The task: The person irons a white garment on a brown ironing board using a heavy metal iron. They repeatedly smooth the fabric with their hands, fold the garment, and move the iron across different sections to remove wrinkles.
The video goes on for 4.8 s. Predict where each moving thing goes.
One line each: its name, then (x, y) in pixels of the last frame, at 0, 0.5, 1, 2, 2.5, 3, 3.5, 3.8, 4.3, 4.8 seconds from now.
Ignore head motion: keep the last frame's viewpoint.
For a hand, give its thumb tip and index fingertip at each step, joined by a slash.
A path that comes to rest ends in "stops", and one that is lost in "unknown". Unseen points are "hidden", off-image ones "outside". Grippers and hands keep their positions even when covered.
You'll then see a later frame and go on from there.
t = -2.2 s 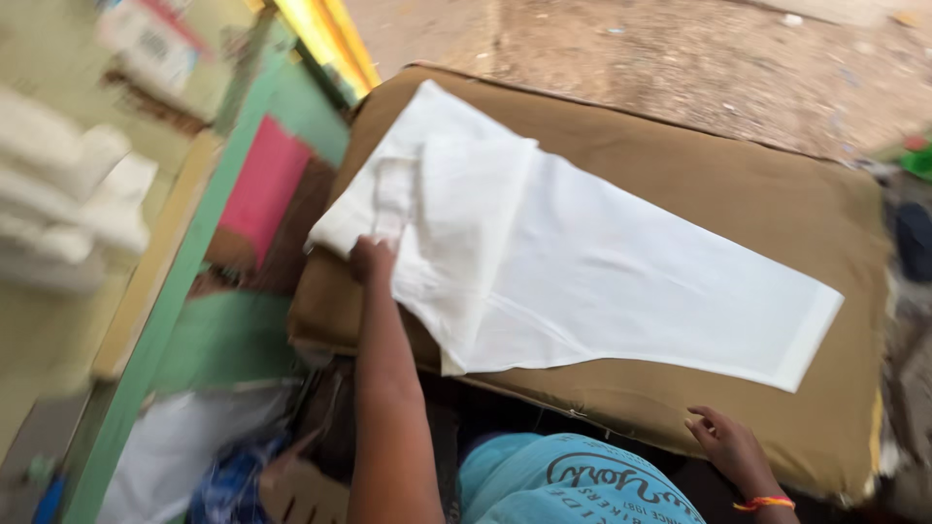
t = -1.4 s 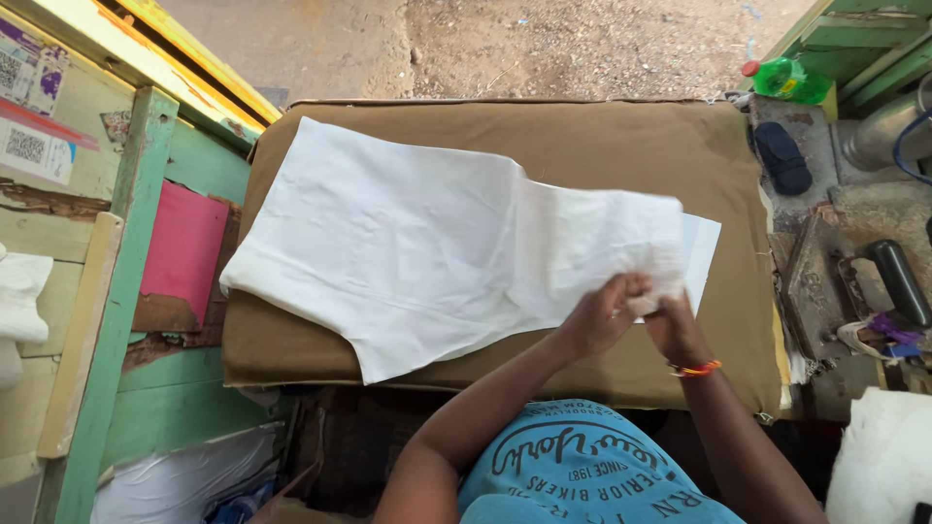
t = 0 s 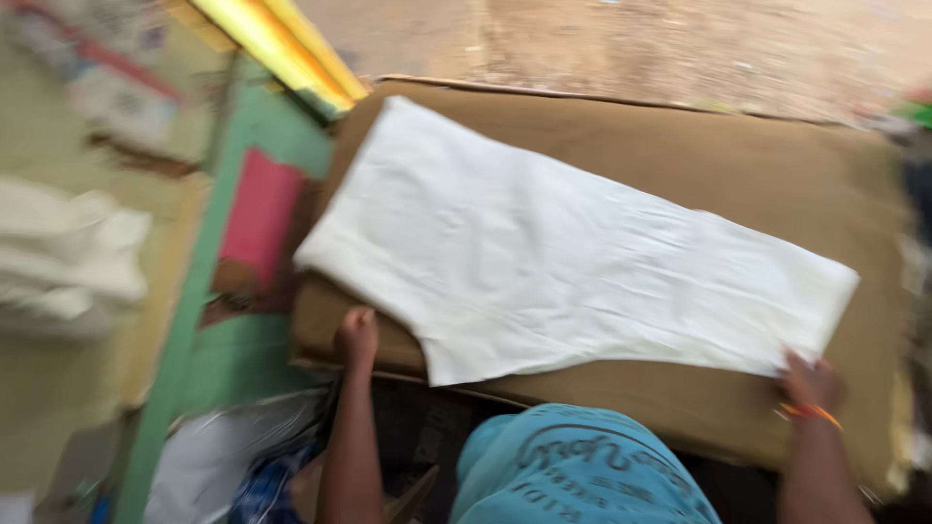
white trousers: (553, 262) (549, 279) (497, 279) (493, 265) (512, 260) (488, 262) (487, 263) (497, 254) (489, 237) (489, 237)
heavy metal iron: outside outside outside outside outside outside outside outside outside (896, 348)
left hand: (369, 309)/(367, 313) (362, 155)/(357, 149) (362, 105)/(362, 112) (315, 213)/(305, 200) (473, 392)/(486, 368) (673, 346)/(671, 306) (704, 357)/(714, 328) (686, 359)/(695, 336) (708, 367)/(720, 344) (533, 382)/(537, 376)
right hand: (785, 340)/(789, 351) (760, 345)/(782, 353) (778, 351)/(794, 366) (775, 358)/(772, 371) (774, 343)/(787, 362) (784, 262)/(792, 268) (760, 365)/(747, 342) (783, 357)/(775, 345) outside (902, 345)/(926, 344)

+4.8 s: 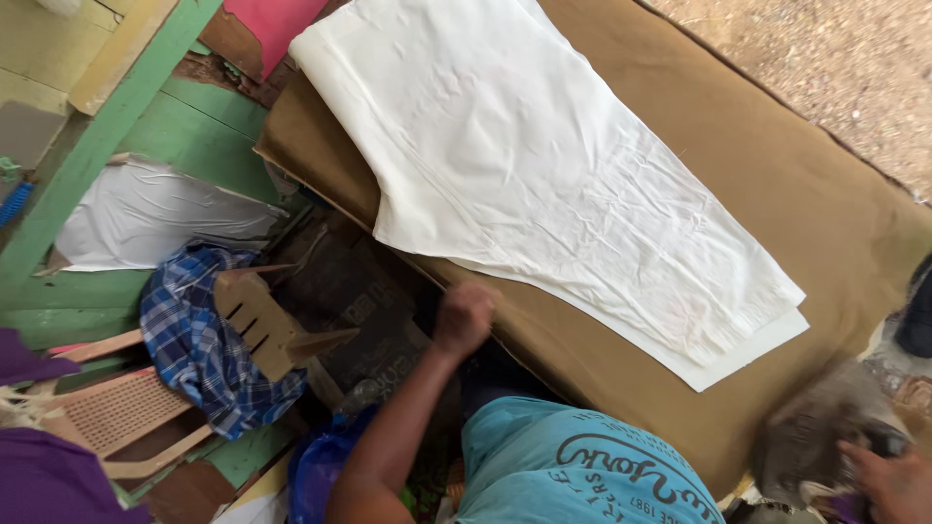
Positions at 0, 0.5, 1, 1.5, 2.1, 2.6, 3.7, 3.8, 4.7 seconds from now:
white trousers: (532, 167) (532, 167) (532, 167) (532, 167) (516, 160) (511, 160) (525, 156) (525, 156) (525, 168)
heavy metal iron: (833, 437) (593, 259) (576, 201) (677, 206) (660, 217) (650, 179) (618, 121) (621, 128) (625, 142)
left hand: (488, 301)/(495, 298) (482, 173)/(493, 151) (512, 155)/(535, 137) (453, 16)/outside outside outside (513, 140)/(528, 117) (455, 150)/(453, 118) (648, 302)/(653, 263)
right hand: (839, 438)/(861, 449) (597, 266)/(600, 254) (578, 215)/(584, 207) (672, 208)/(696, 212) (658, 229)/(669, 224) (643, 169)/(656, 183) (596, 98)/(633, 98) (600, 104)/(635, 104) (791, 301)/(796, 292)

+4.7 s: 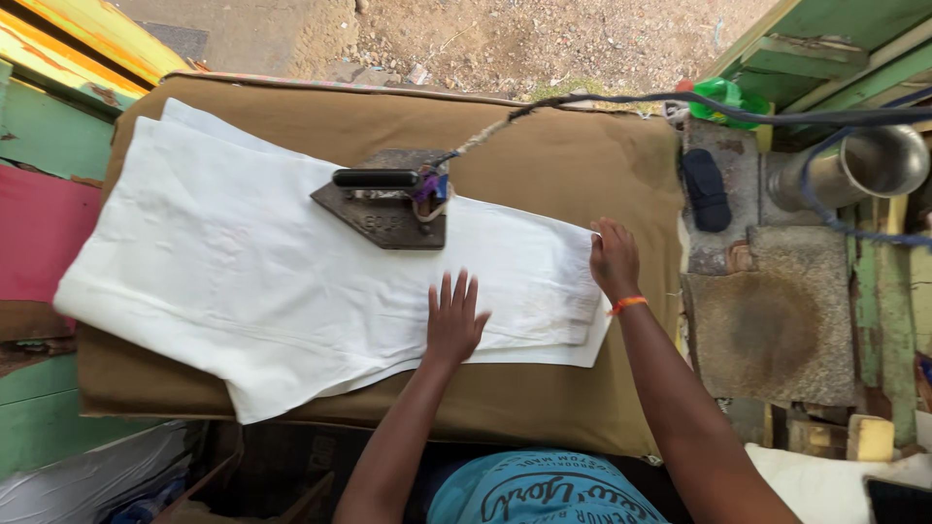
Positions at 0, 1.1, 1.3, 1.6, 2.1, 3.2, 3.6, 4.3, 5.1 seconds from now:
white trousers: (320, 269) (335, 258) (324, 250) (310, 251) (322, 241) (315, 245) (315, 245) (308, 257) (300, 257)
heavy metal iron: (387, 198) (387, 198) (390, 195) (395, 201) (495, 211) (485, 208) (536, 240) (561, 234) (561, 234)
left hand: (488, 314)/(473, 279) (492, 235)/(498, 203) (383, 190)/(391, 162) (399, 192)/(399, 181) (514, 193)/(515, 184) (489, 200)/(492, 190) (543, 236)/(545, 225) (486, 333)/(488, 318) (511, 347)/(512, 327)
right hand: (597, 239)/(597, 228) (603, 237)/(617, 241) (601, 234)/(615, 235) (592, 227)/(605, 227) (589, 220)/(600, 222) (578, 255)/(576, 236) (608, 236)/(604, 227) (574, 319)/(565, 318) (565, 318)/(571, 308)

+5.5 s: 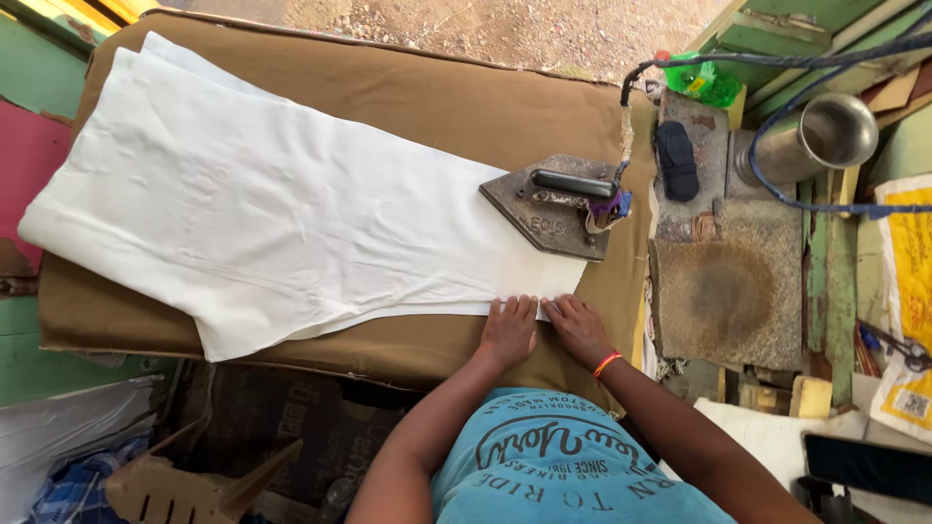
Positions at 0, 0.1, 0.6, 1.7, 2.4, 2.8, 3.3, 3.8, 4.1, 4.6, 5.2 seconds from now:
white trousers: (291, 211) (292, 209) (290, 205) (305, 193) (304, 207) (298, 209) (292, 210) (289, 211) (290, 210) (308, 210) (303, 214)
heavy metal iron: (555, 204) (555, 204) (554, 200) (537, 257) (476, 266) (445, 260) (429, 262) (410, 269) (407, 266) (430, 275) (495, 271)
left hand: (533, 336)/(532, 301) (537, 339)/(533, 298) (540, 333)/(539, 295) (351, 284)/(361, 283) (345, 291)/(352, 288) (325, 294)/(338, 303) (308, 302)/(310, 305) (346, 296)/(346, 299) (339, 299)/(342, 305) (322, 313)/(325, 313) (210, 341)/(227, 317)
right hand: (557, 321)/(546, 301) (554, 313)/(548, 302) (564, 172)/(564, 157) (537, 263)/(539, 248) (473, 269)/(473, 257) (435, 256)/(439, 242) (419, 264)/(420, 249) (400, 271)/(399, 257) (394, 265)/(392, 248) (423, 276)/(422, 265) (493, 277)/(491, 261)

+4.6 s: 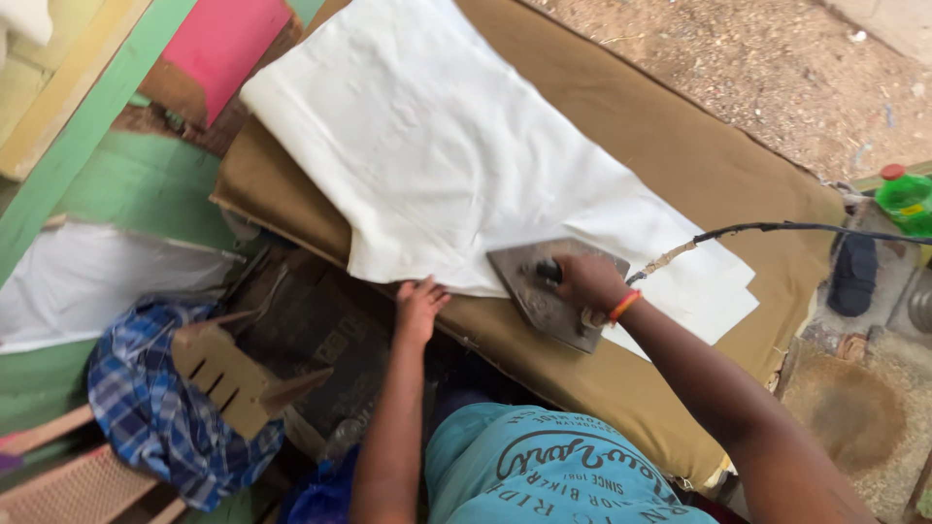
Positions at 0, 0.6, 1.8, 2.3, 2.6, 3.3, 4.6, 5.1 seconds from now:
white trousers: (481, 182) (465, 182) (467, 192) (460, 179) (460, 179) (460, 179) (416, 149) (434, 155)
heavy metal iron: (558, 288) (621, 310) (604, 302) (596, 288) (525, 253) (512, 195) (473, 158) (441, 243)
left hand: (430, 277)/(429, 277) (325, 258)/(341, 242) (437, 99)/(436, 88) (460, 133)/(466, 117) (285, 105)/(277, 87) (360, 143)/(362, 121) (350, 270)/(326, 251) (351, 269)/(354, 277)
right hand: (559, 288)/(559, 276) (624, 317)/(626, 301) (610, 328)/(619, 317) (600, 307)/(608, 296) (528, 270)/(533, 264) (514, 188)/(519, 171) (485, 143)/(493, 121) (445, 248)/(446, 234)

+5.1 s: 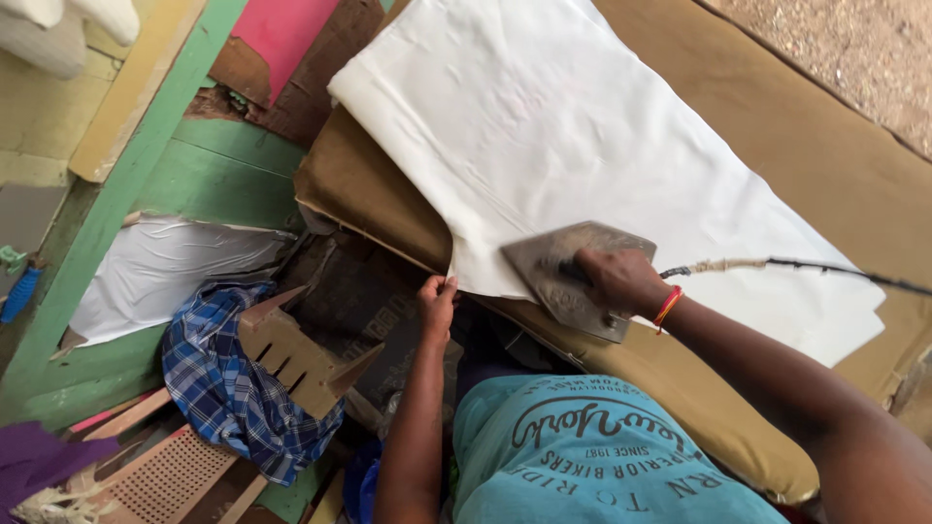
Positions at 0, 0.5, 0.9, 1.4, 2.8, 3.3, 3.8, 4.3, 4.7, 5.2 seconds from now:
heavy metal iron: (582, 277) (538, 272) (540, 256) (564, 260) (652, 241) (675, 287) (663, 284) (661, 286) (657, 302) (642, 294)
left hand: (454, 278)/(455, 285) (442, 291)/(444, 280) (454, 325)/(456, 320) (538, 282)/(537, 259) (513, 284)/(503, 274) (528, 269)/(528, 283) (556, 275)/(544, 269) (569, 280)/(563, 283) (561, 292)/(557, 286) (501, 273)/(470, 259)
right hand: (587, 282)/(588, 266) (547, 299)/(541, 279) (524, 255)/(541, 243) (685, 344)/(692, 350) (651, 231)/(659, 210) (682, 292)/(694, 274) (654, 296)/(676, 282) (648, 290)/(660, 278) (657, 314)/(662, 294) (641, 304)/(648, 289)

